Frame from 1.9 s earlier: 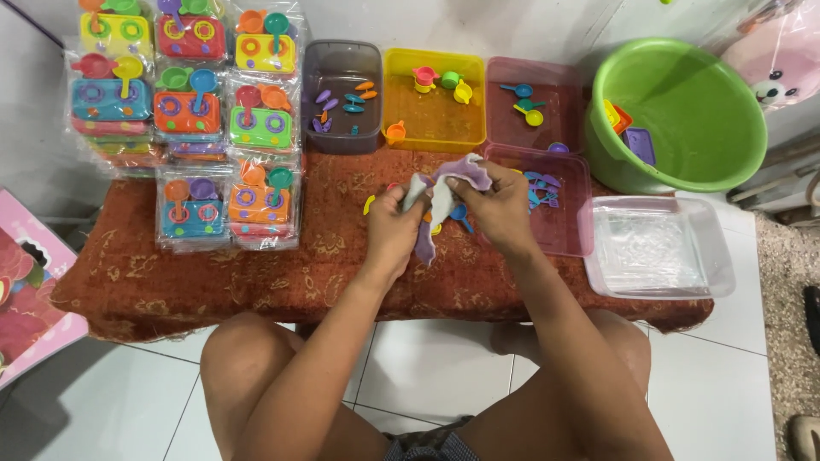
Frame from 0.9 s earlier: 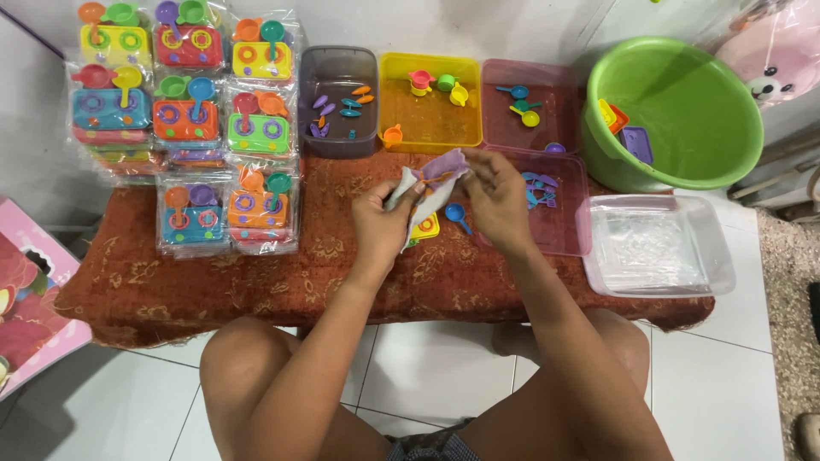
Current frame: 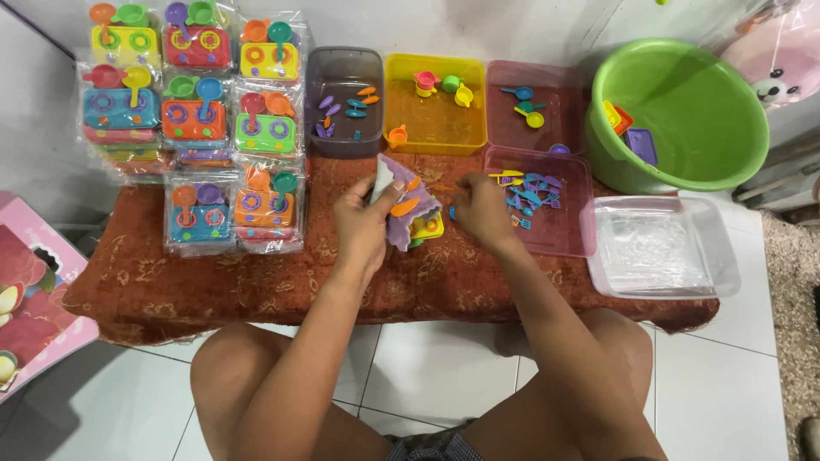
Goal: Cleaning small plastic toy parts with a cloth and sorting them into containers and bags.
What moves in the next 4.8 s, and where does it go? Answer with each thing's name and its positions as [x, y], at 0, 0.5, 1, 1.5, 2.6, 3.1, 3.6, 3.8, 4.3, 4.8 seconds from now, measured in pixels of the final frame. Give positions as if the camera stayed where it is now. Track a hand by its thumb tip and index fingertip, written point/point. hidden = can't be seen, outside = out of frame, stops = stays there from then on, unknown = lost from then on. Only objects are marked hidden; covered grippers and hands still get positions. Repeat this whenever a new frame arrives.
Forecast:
purple and white cloth: [402, 201] [427, 186] [439, 190] [441, 200] [419, 208] [404, 190] [430, 195] [439, 187] stops
orange toy spatula: [443, 191] hidden hidden hidden [467, 194] stops
orange toy spoon: [413, 186] [424, 190] hidden hidden [442, 163] [452, 197] hidden hidden hidden hidden
orange toy knife: [405, 207] [418, 214] [437, 215] [437, 222] [433, 214] [429, 192] [425, 198] [431, 189] hidden hidden
left hand: [408, 181]/[395, 171] [418, 188]/[406, 174] [426, 202]/[420, 189] [431, 205]/[424, 197] [425, 207]/[410, 188] [421, 186]/[398, 172] [425, 184]/[411, 186] [358, 167]/[414, 181] [433, 200]/[422, 192] [426, 198]/[420, 186]
right hand: [461, 197]/[459, 187] [454, 184]/[451, 186] [440, 197]/[450, 181] [438, 202]/[445, 184] [467, 166]/[465, 158] [432, 235]/[426, 238] [430, 191]/[442, 177] [442, 177]/[457, 174] [438, 201]/[450, 186] [441, 192]/[455, 180]

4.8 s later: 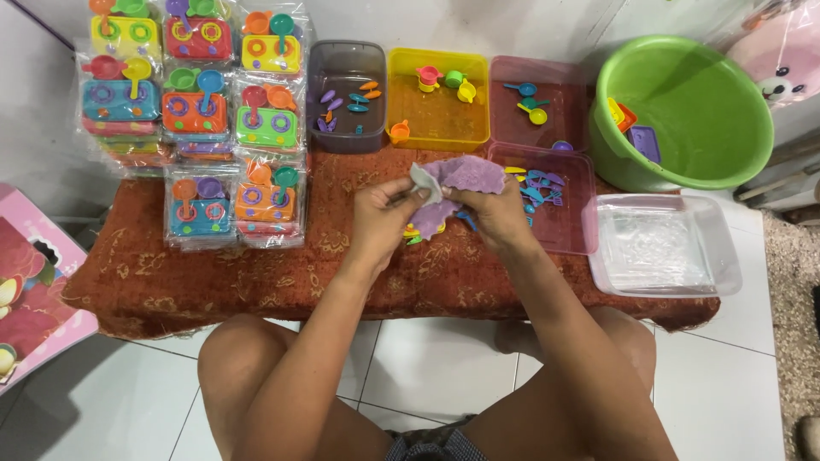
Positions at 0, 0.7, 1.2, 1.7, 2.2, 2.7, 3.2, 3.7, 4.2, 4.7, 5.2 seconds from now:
purple and white cloth: [448, 187] [407, 186] [361, 174] [378, 203] [374, 203] [347, 225] stops
clear plastic bag: hidden hidden hidden hidden hidden [638, 186] [526, 271] [528, 250] [467, 269] [442, 229] [424, 223]
orange toy knife: hidden [433, 187] [443, 202] stops
left hand: [430, 193]/[424, 181] [401, 176]/[401, 175] [362, 184]/[357, 185] [364, 210]/[355, 198] [372, 250]/[364, 254] [429, 221]/[412, 197] [506, 281]/[538, 238] [425, 220]/[438, 204] [436, 222]/[440, 213] [420, 195]/[425, 186] [446, 191]/[435, 172]
right hand: [445, 187]/[460, 175] [444, 185]/[447, 175] [453, 198]/[451, 191] [611, 179]/[611, 178] [627, 244]/[632, 244] [665, 176]/[660, 186] [507, 204]/[504, 229] [503, 190]/[528, 223] [458, 257]/[458, 200] [461, 182]/[465, 184] [420, 220]/[428, 173]

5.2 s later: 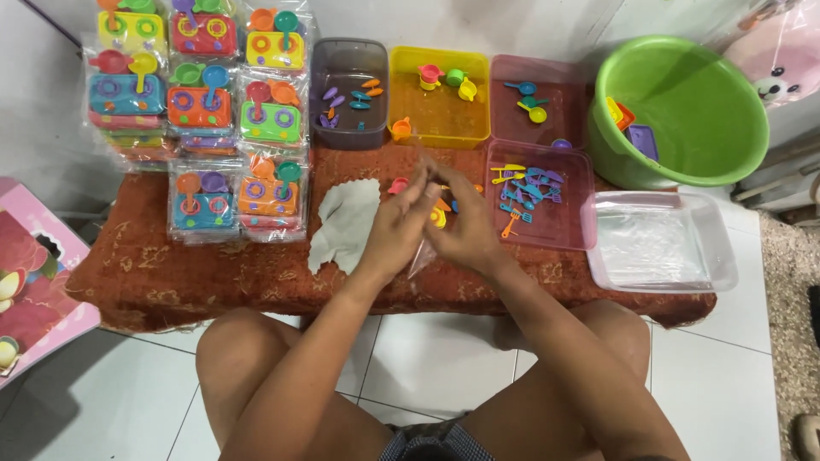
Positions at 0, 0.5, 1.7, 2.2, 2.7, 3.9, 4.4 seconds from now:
yellow toy stove: [436, 218] [436, 218] [495, 127] [491, 142] [476, 132] [485, 144] [486, 152]
clear plastic bag: [423, 218] [411, 196] [443, 183] [459, 197] [462, 189] [470, 196] [472, 195]
left hand: [443, 186]/[434, 168] [403, 171]/[400, 166] [448, 186]/[438, 164] [471, 191]/[464, 166] [474, 189]/[468, 167] stops
right hand: [419, 215]/[427, 169] [482, 152]/[453, 160] [497, 127]/[527, 94] [492, 134]/[517, 101] [492, 128]/[517, 120] [503, 137]/[507, 127] [504, 142]/[507, 132]

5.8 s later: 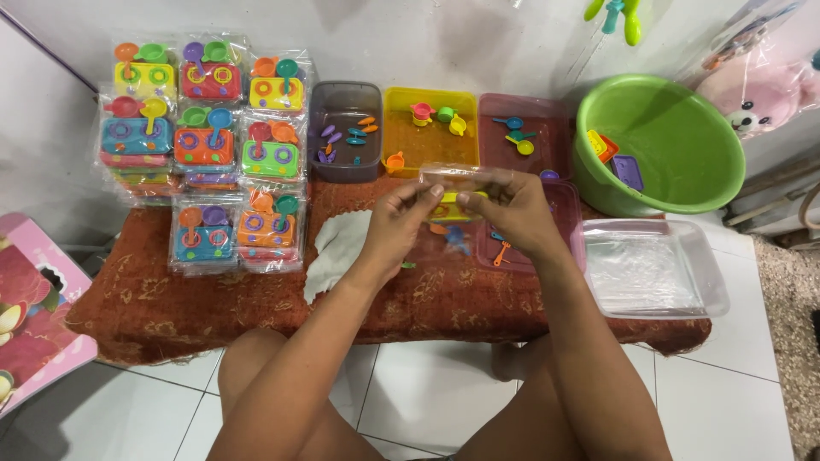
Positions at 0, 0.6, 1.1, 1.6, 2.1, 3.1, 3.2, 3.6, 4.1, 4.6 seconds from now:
yellow toy stove: [454, 205] [471, 197] [481, 206] [471, 218] [461, 228] [375, 228] [375, 234] [409, 278] stops
clear plastic bag: [448, 215] [474, 194] [484, 196] [478, 194] [458, 188] [358, 166] [365, 168] [425, 227] [432, 225] [437, 224]
small green toy piece: [409, 265] [409, 265] hidden hidden hidden hidden [403, 244] [457, 183] [461, 200] [470, 186]
left hand: [439, 194]/[442, 188] [446, 241]/[447, 230] [451, 246]/[453, 222] [465, 240]/[424, 176] [498, 258]/[444, 189] [350, 164]/[365, 151] [358, 169]/[373, 161] [429, 226]/[442, 216] [434, 228]/[448, 211] [440, 231]/[449, 218]
right hand: [464, 202]/[466, 185] [492, 179]/[491, 175] [498, 174]/[501, 173] [491, 172]/[499, 166] [458, 175]/[467, 177] [405, 257]/[399, 255] [415, 252]/[410, 247] [465, 186]/[469, 173] [471, 195]/[464, 182] [476, 175]/[476, 162]

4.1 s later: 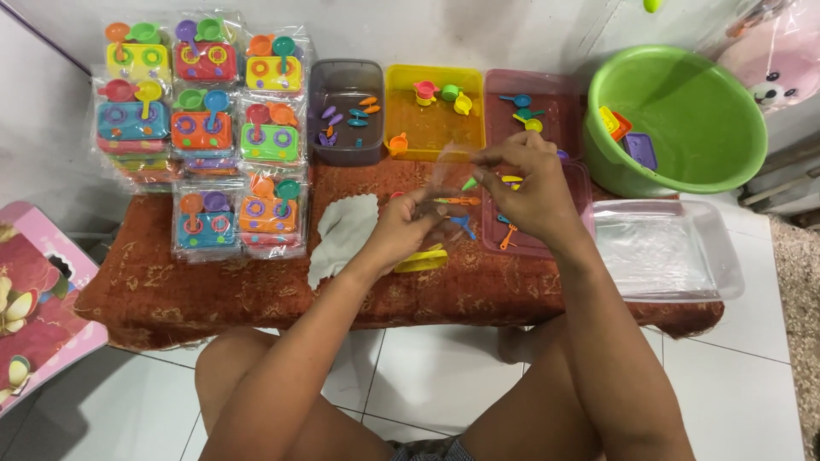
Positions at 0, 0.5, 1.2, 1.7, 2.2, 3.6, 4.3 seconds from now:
clear plastic bag: [439, 209] [444, 208] [445, 207] [441, 207] [422, 214] stops
small green toy piece: [470, 183] [481, 168] [471, 181] [448, 187] [428, 179] [433, 190] [428, 189]
small green toy piece: [443, 201] hidden hidden hidden hidden [450, 156] [432, 177]
left hand: [442, 212]/[457, 194] [448, 214]/[457, 201] [450, 211]/[459, 199] [448, 203]/[448, 190] [427, 195]/[430, 186] [441, 205]/[443, 187] [437, 202]/[435, 179]
right hand: [481, 177]/[473, 163] [487, 156]/[487, 142] [478, 169]/[476, 139] [479, 146]/[471, 128] [448, 213]/[444, 205] [450, 161]/[453, 149] [436, 176]/[442, 155]

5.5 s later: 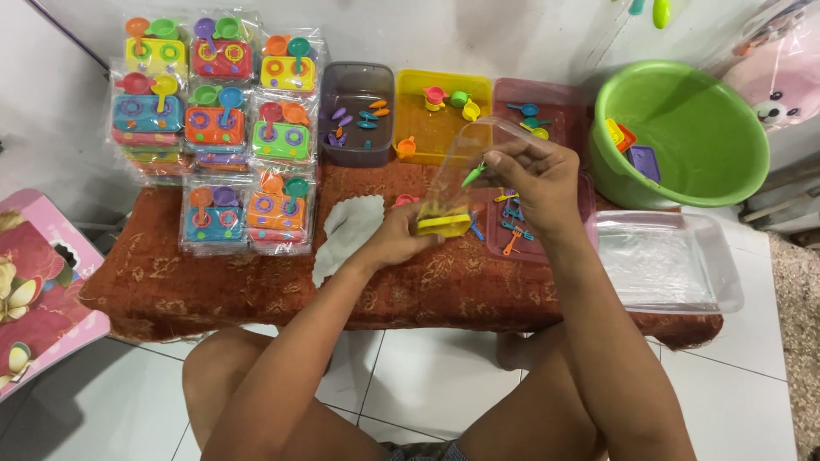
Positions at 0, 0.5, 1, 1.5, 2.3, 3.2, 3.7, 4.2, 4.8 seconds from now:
yellow toy stove: [442, 224] [453, 235] [452, 217] [446, 207] [452, 208] [451, 202] [450, 203] [447, 210] [387, 214]
clear plastic bag: [471, 173] [482, 166] [456, 139] [446, 121] [471, 121] [487, 122] [493, 126] [477, 142] [402, 151]
small green toy piece: [473, 175] [442, 214] [437, 195] [433, 180] [444, 193] [445, 191] hidden hidden [380, 238]
small green toy piece: hidden [442, 205] [434, 187] [430, 171] [445, 188] [447, 190] hidden hidden hidden
left hand: [440, 240]/[443, 213] [454, 233]/[459, 221] [428, 205]/[433, 203] [422, 184]/[443, 179] [435, 195]/[445, 178] [432, 195]/[440, 184] [439, 191]/[446, 187] [441, 189]/[437, 153] [387, 158]/[397, 150]
right hand: [492, 157]/[495, 153] [490, 159]/[488, 132] [463, 193]/[466, 171] [469, 188]/[473, 179] [467, 166]/[467, 157] [476, 161]/[477, 149] [455, 186]/[465, 156] [457, 178]/[459, 168] [461, 208]/[464, 207]

